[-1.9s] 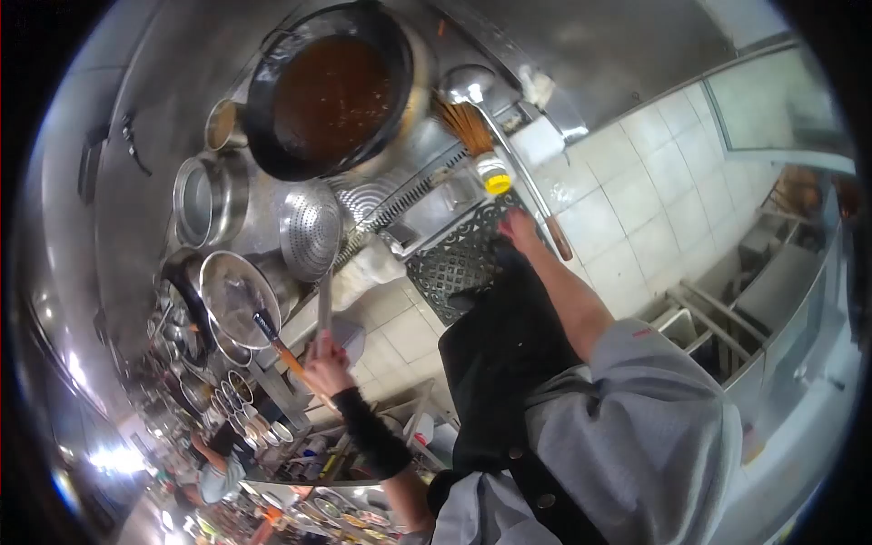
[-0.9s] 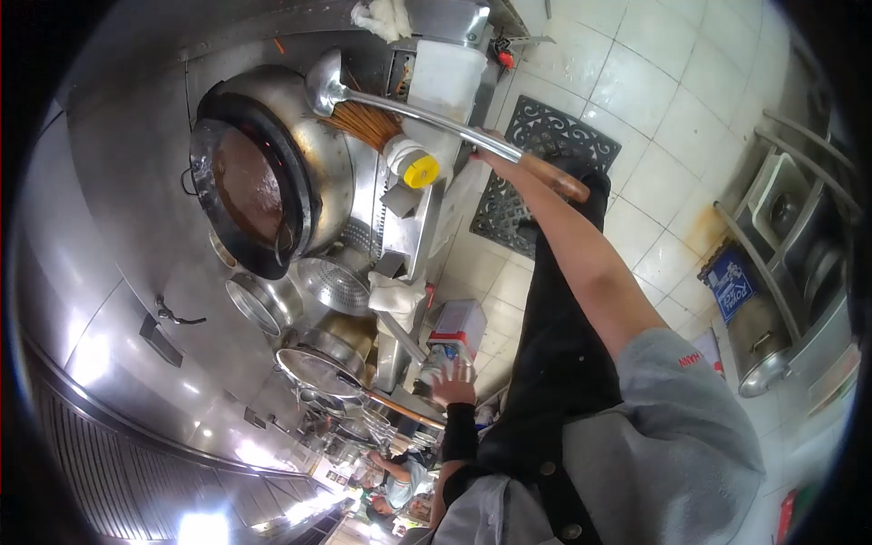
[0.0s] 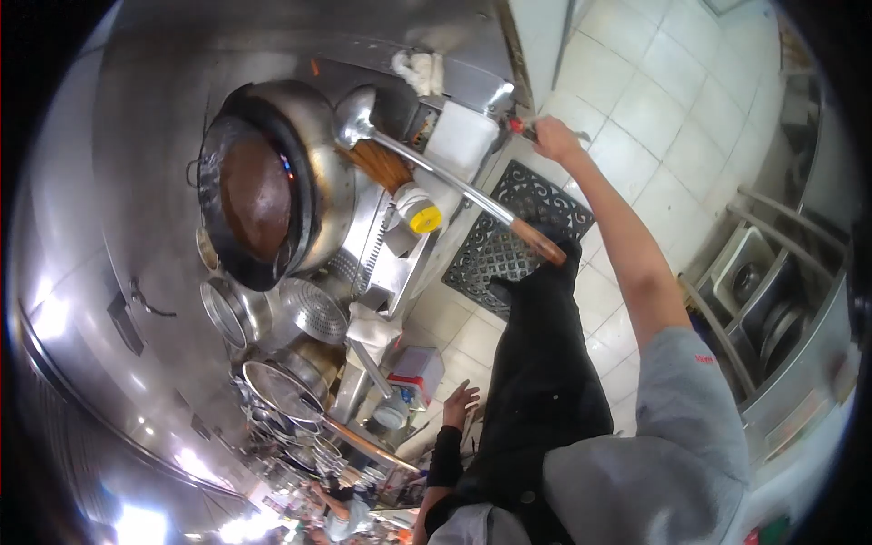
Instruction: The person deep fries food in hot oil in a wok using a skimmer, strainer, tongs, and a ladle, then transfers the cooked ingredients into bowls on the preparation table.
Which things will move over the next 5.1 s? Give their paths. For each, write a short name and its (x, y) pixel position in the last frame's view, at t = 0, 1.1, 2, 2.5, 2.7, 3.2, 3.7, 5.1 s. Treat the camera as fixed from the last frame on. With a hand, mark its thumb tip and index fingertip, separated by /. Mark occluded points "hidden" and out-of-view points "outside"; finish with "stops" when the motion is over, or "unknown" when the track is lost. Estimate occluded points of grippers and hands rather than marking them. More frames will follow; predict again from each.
mesh strainer with wooden handle: (316, 407) (316, 407) (316, 407) (316, 407) (316, 407) (316, 407) (316, 392) (227, 388)
long steel tongs: hidden (346, 528) (329, 507) (298, 499) (282, 494) (231, 473) (249, 395) (224, 336)
small steel bowl: hidden (512, 535) (512, 535) (518, 535) (497, 532) (337, 335) (330, 281) (330, 281)
left hand: (467, 391)/(467, 380) (357, 539)/(360, 519) (509, 534)/(505, 538) (515, 539)/(515, 535) (503, 537)/(503, 533) (332, 421)/(333, 419) (379, 446)/(373, 444) (301, 480)/(283, 454)
right hand: (538, 141)/(539, 136) (373, 536)/(349, 528) (340, 512)/(340, 504) (302, 454)/(298, 447) (293, 456)/(288, 448) (229, 482)/(221, 474) (250, 401)/(245, 389) (257, 350)/(261, 337)

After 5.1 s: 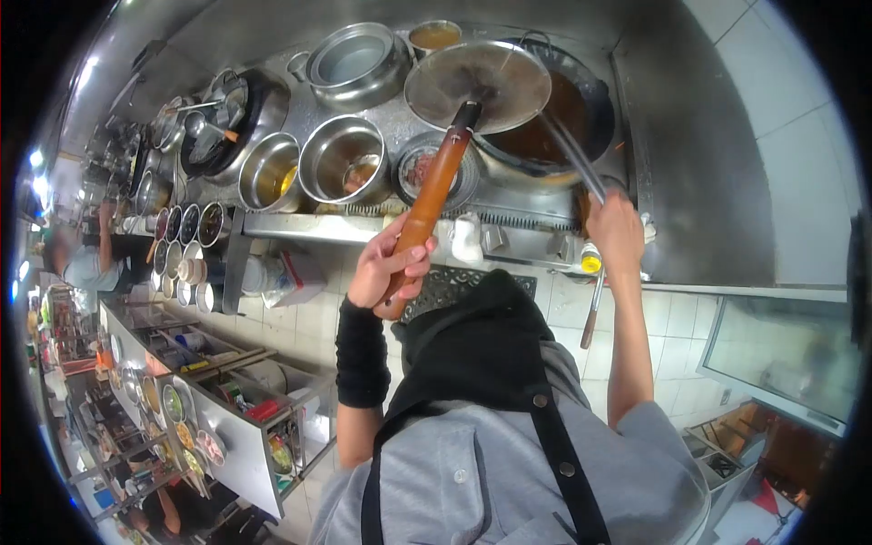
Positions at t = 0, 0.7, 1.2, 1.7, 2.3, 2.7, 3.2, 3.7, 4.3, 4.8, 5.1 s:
mesh strainer with wooden handle: (466, 117) (459, 129) (474, 110) (483, 112) (488, 116) (495, 113) (507, 109) (504, 121) (510, 120) (514, 122) (518, 126)
long steel tongs: (575, 154) (481, 194) (562, 140) (490, 213) (476, 198) (564, 167) (574, 193) (479, 208) (555, 165) (496, 221) (460, 213)
left hand: (422, 251)/(429, 211) (409, 271)/(410, 227) (416, 269)/(417, 217) (424, 248)/(427, 203) (423, 253)/(425, 211) (421, 259)/(426, 209) (431, 252)/(438, 203) (427, 256)/(431, 209) stops
right hand: (594, 201)/(603, 205) (514, 227)/(517, 219) (582, 173)/(586, 176) (525, 255)/(530, 251) (501, 230)/(500, 229) (577, 202)/(584, 207) (590, 249)/(594, 249) (506, 218)/(511, 216) (572, 204)/(577, 201) (516, 265)/(523, 260) (482, 229)/(485, 226)

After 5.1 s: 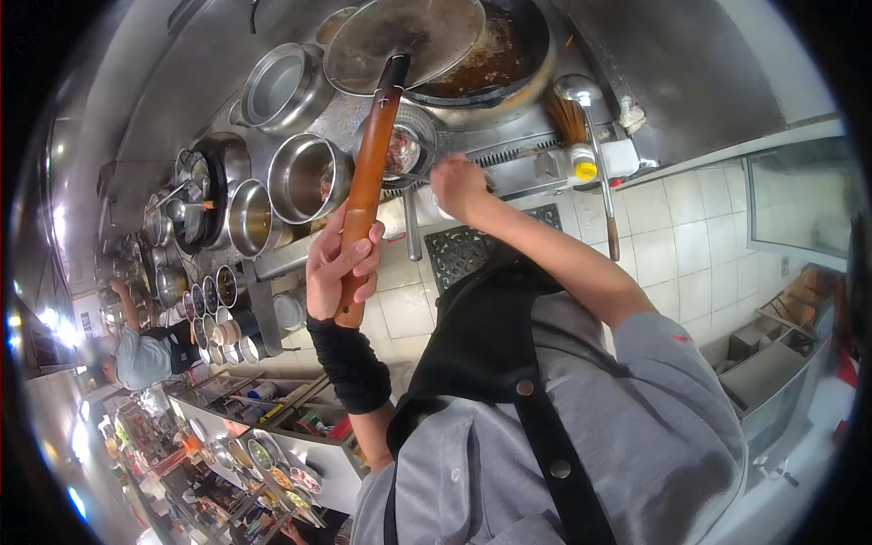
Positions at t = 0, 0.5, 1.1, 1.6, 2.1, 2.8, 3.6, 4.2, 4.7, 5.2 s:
mesh strainer with wooden handle: (394, 74) (383, 71) (400, 61) (386, 62) (389, 57) (445, 69) (444, 93) stops
long steel tongs: (420, 177) (457, 131) (470, 152) (411, 159) (505, 79) (610, 55) (273, 117) (241, 179) (244, 166) (247, 117)
left hand: (366, 243)/(362, 193) (357, 239)/(352, 192) (365, 225)/(362, 175) (353, 225)/(351, 178) (360, 218)/(355, 172) (432, 161)/(425, 118) (523, 354)/(532, 334) (530, 340)/(535, 322) (513, 356)/(521, 341) (436, 418)/(439, 407)
right hand: (447, 183)/(450, 178) (500, 161)/(510, 161) (511, 168)/(525, 164) (442, 174)/(445, 176) (542, 117)/(547, 110) (643, 119)/(663, 134) (321, 116)/(351, 99) (285, 173)/(306, 149) (285, 160)/(310, 141) (252, 105)/(254, 93)

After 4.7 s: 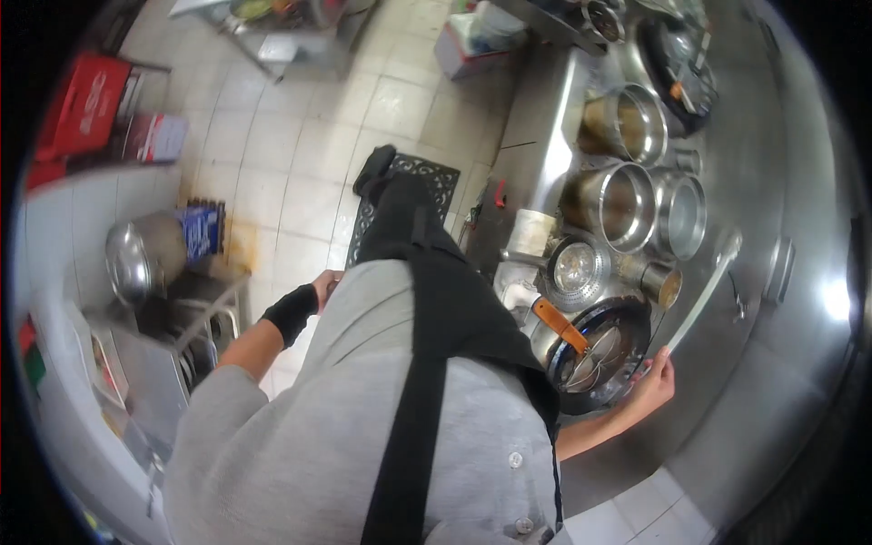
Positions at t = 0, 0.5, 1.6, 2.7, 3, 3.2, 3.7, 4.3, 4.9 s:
long steel tongs: (695, 308) (695, 248) (587, 319) outside outside outside outside (683, 222) (690, 221)
small steel bowl: (576, 268) (576, 268) (576, 268) outside outside outside outside stops
left hand: (340, 267)/(351, 277) (301, 156)/(310, 157) (391, 113)/(393, 118) (324, 98)/(325, 103) (309, 99)/(313, 104) (292, 105)/(298, 109) (324, 89)/(327, 95) (388, 48)/(395, 54) (349, 88)/(349, 83)
right hand: (668, 345)/(656, 350) (702, 267)/(704, 270) (586, 362)/(584, 362) (494, 25)/(503, 3) outside outside outside (694, 229)/(693, 231) (695, 223)/(695, 231)

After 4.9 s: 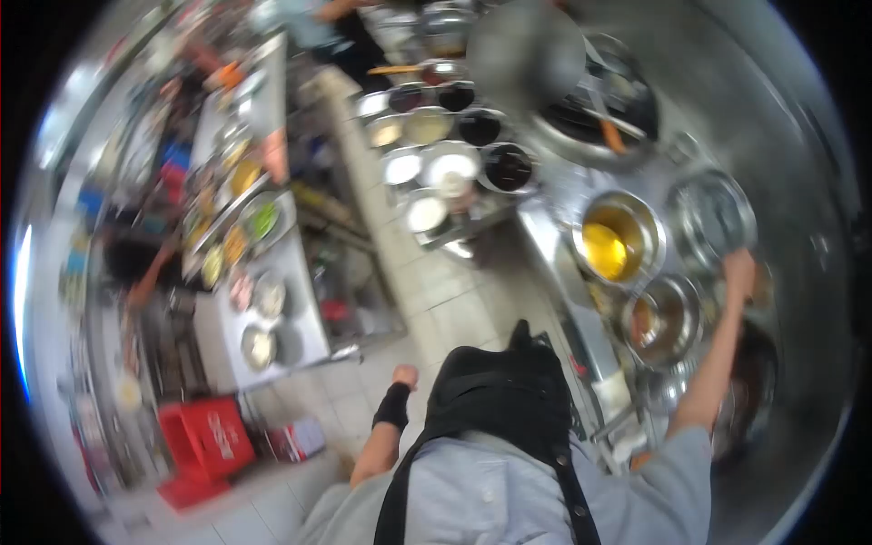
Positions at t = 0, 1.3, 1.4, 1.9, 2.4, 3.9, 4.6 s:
long steel tongs: (726, 243) (676, 532) (675, 544) (647, 489) (650, 461) stops
left hand: (412, 386)/(409, 382) (629, 489)/(653, 481) (643, 474)/(676, 467) (641, 474)/(673, 468) (662, 451)/(672, 418) (552, 402)/(543, 386) (644, 497)/(649, 501)
right hand: (729, 253)/(735, 255) outside outside (630, 521)/(643, 515) outside/(608, 540) outside unknown

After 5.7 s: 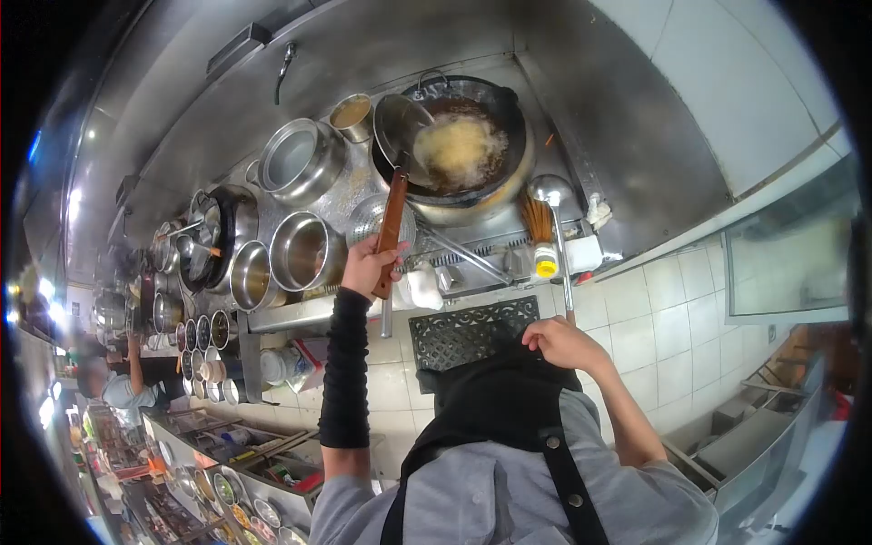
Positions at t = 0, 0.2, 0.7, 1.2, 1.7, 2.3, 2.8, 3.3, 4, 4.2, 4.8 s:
mesh strainer with wooden handle: (402, 163) (425, 168) (436, 170) (434, 174) (434, 174) (434, 174) (424, 184) (438, 172) (430, 168) stops
long steel ladle: (561, 252) (561, 252) (561, 252) (561, 252) (561, 252) (561, 252) (577, 246) (523, 186) (481, 166) stops
left hand: (394, 251)/(398, 236) (409, 250)/(417, 234) (411, 256)/(420, 235) (384, 337)/(387, 328) (438, 370)/(434, 358) (377, 306)/(399, 300) (411, 279)/(413, 260) (431, 288)/(430, 266) (434, 311)/(427, 283) stops
right hand: (544, 341)/(530, 342) (545, 338)/(532, 339) (558, 337)/(552, 337) (532, 283)/(530, 283) (536, 285)/(531, 281) (526, 319)/(523, 305) (567, 311)/(573, 321) (528, 274)/(535, 283) (506, 238)/(518, 245) (503, 230)/(514, 238) (501, 240)/(511, 242)

